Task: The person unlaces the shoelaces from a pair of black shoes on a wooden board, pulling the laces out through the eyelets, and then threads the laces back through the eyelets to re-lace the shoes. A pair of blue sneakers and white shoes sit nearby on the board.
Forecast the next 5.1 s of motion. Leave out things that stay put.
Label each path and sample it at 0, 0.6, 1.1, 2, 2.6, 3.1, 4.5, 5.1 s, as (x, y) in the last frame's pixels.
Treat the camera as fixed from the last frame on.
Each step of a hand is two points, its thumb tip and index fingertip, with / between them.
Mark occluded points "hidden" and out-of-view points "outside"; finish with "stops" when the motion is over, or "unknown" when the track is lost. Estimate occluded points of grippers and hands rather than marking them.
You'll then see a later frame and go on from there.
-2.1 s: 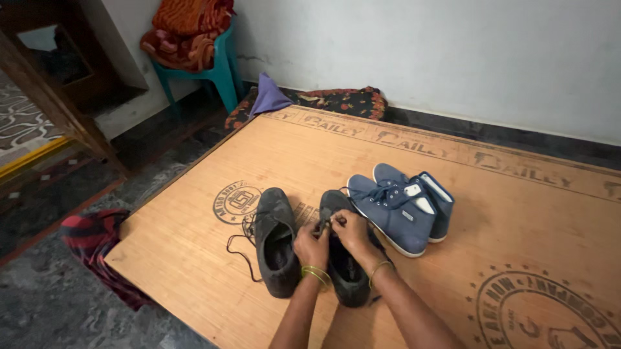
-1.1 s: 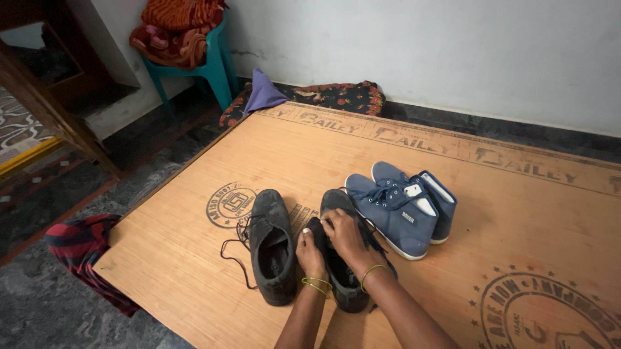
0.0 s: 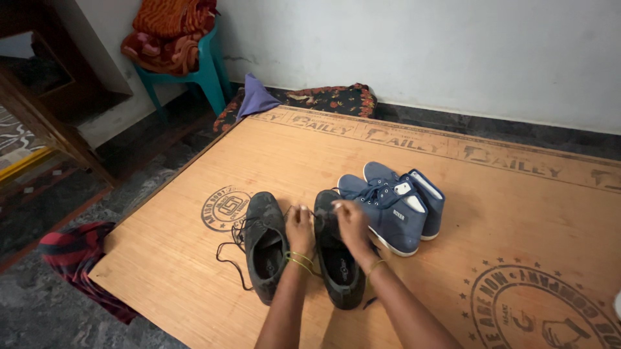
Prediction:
black shoelace: (322, 213) (318, 230) (348, 213) (344, 205) (340, 196) (352, 213) (319, 219) (317, 221)
left hand: (304, 204)/(310, 210) (312, 213)/(311, 202) (311, 185)/(321, 189) (323, 156)/(324, 150) (337, 182)/(337, 178) (335, 229)/(322, 223) (303, 232)/(308, 222) (308, 231)/(311, 227)
right hand: (338, 204)/(335, 203) (353, 226)/(354, 221) (381, 181)/(374, 175) (364, 183)/(361, 185) (348, 197)/(346, 187) (368, 197)/(370, 195) (328, 221)/(330, 216) (321, 225)/(323, 220)

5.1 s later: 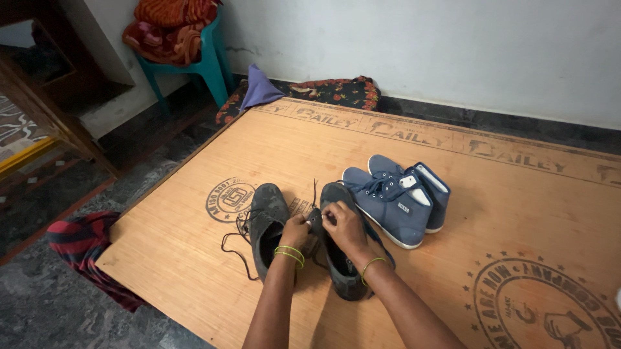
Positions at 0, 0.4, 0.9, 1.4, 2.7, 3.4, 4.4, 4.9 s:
black leather shoe: (340, 245) (342, 246) (339, 247) (343, 245) (353, 229) (343, 242) stops
black shoelace: (319, 213) (315, 212) (306, 206) (320, 210) (337, 256) (328, 242) (359, 239) (369, 236)
left hand: (310, 223)/(313, 219) (301, 213)/(313, 216) (278, 200)/(273, 195) (321, 211)/(321, 208) (317, 205)/(322, 190) (323, 246)/(315, 238) (335, 246)/(329, 243) (332, 252)/(328, 249)
right hand: (324, 217)/(326, 212) (326, 216)/(326, 210) (322, 222)/(325, 209) (329, 226)/(337, 208) (380, 206)/(363, 205) (366, 205)/(356, 201) (376, 230)/(378, 233) (387, 231)/(387, 232)

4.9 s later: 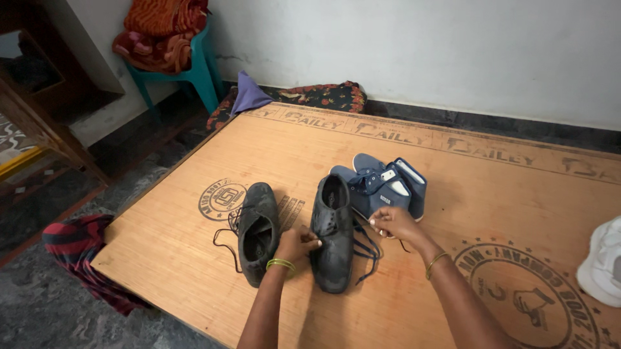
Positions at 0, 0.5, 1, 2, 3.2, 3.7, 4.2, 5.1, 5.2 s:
black shoelace: (355, 227) (362, 227) (361, 216) (379, 234) (343, 225) (328, 224) (323, 227) (303, 220) (308, 224)
left hand: (321, 243)/(318, 241) (379, 192)/(388, 187) (355, 209)/(358, 203) (337, 234)/(339, 203) (331, 215)/(322, 211) (315, 219)/(308, 213) (315, 218)/(312, 216) (268, 192)/(255, 188) (297, 204)/(294, 203)
right hand: (372, 222)/(372, 223) (365, 228)/(362, 227) (373, 208)/(366, 211) (380, 181)/(372, 185) (343, 222)/(343, 221) (332, 224)/(332, 219) (328, 225)/(328, 222) (346, 219)/(330, 206) (349, 219)/(334, 209)

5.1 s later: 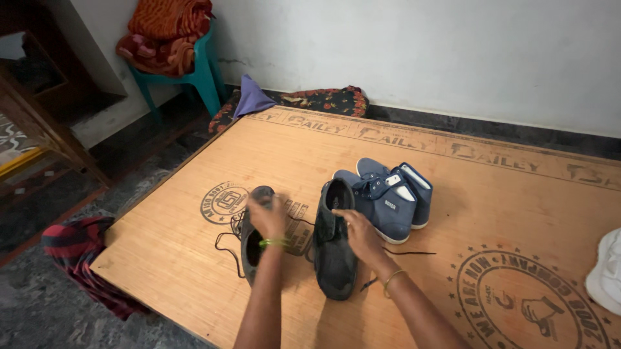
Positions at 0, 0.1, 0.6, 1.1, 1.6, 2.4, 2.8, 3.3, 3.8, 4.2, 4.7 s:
black shoelace: (306, 223) (311, 227) (337, 232) (334, 227) (349, 218) (346, 218) (346, 219) (335, 234) (352, 228) (345, 219) (343, 222)
left hand: (271, 194)/(258, 191) (300, 207)/(297, 206) (325, 227)/(322, 223) (303, 221)/(304, 218) (338, 215)/(340, 204) (328, 205)/(332, 209) (331, 210)/(332, 206) (308, 212)/(310, 208) (344, 225)/(345, 220) (343, 216)/(342, 208) (338, 224)/(327, 218)
right hand: (350, 223)/(334, 209) (353, 223)/(337, 212) (359, 231)/(362, 227) (373, 224)/(376, 222) (374, 206)/(373, 204) (384, 196)/(378, 189) (380, 214)/(372, 209) (375, 254)/(368, 249) (368, 226)/(367, 223) (351, 226)/(349, 212) (352, 222)/(352, 217)

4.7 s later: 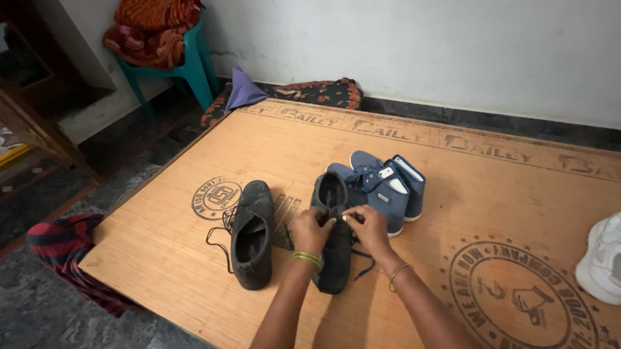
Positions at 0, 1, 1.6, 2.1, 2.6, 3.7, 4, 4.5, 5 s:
black shoelace: (338, 218) (325, 221) (307, 210) (323, 224) (322, 225) (309, 214) (309, 212) (311, 213) (327, 216)
left hand: (333, 220)/(322, 215) (320, 220)/(321, 218) (292, 204)/(287, 199) (322, 223)/(320, 214) (320, 219)/(318, 213) (317, 232)/(315, 220) (298, 205)/(307, 202) (306, 192)/(310, 188) (330, 216)/(329, 210)
right hand: (346, 219)/(346, 213) (330, 219)/(334, 210) (341, 214)/(335, 205) (351, 214)/(340, 205) (353, 215)/(338, 205) (353, 217)/(340, 202) (352, 215)/(341, 201) (347, 215)/(339, 206) (347, 211)/(343, 205)

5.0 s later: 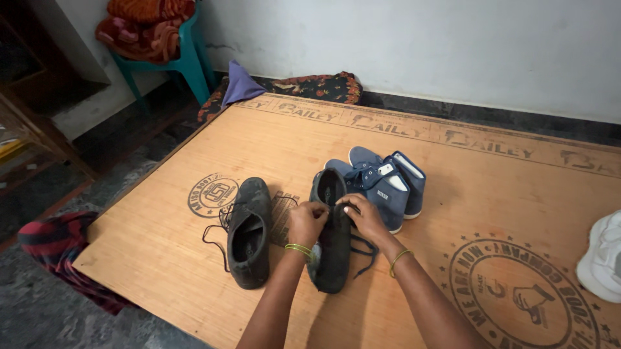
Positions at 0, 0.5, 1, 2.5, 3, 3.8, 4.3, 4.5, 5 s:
black shoelace: (324, 213) (326, 211) (331, 211) (326, 220) (317, 214) (327, 212) (328, 214) (329, 214) (337, 214)
left hand: (327, 213)/(326, 207) (329, 212)/(330, 207) (335, 213)/(334, 212) (318, 224)/(315, 215) (305, 201)/(313, 195) (325, 201)/(326, 198) (325, 213)/(322, 212) (326, 211)/(324, 210) (334, 214)/(331, 209)
right hand: (345, 209)/(340, 202) (344, 209)/(342, 203) (343, 208)/(342, 203) (350, 211)/(349, 206) (355, 214)/(354, 209) (345, 213)/(347, 207) (336, 218)/(348, 212) (338, 216)/(349, 212) (345, 215)/(350, 213)

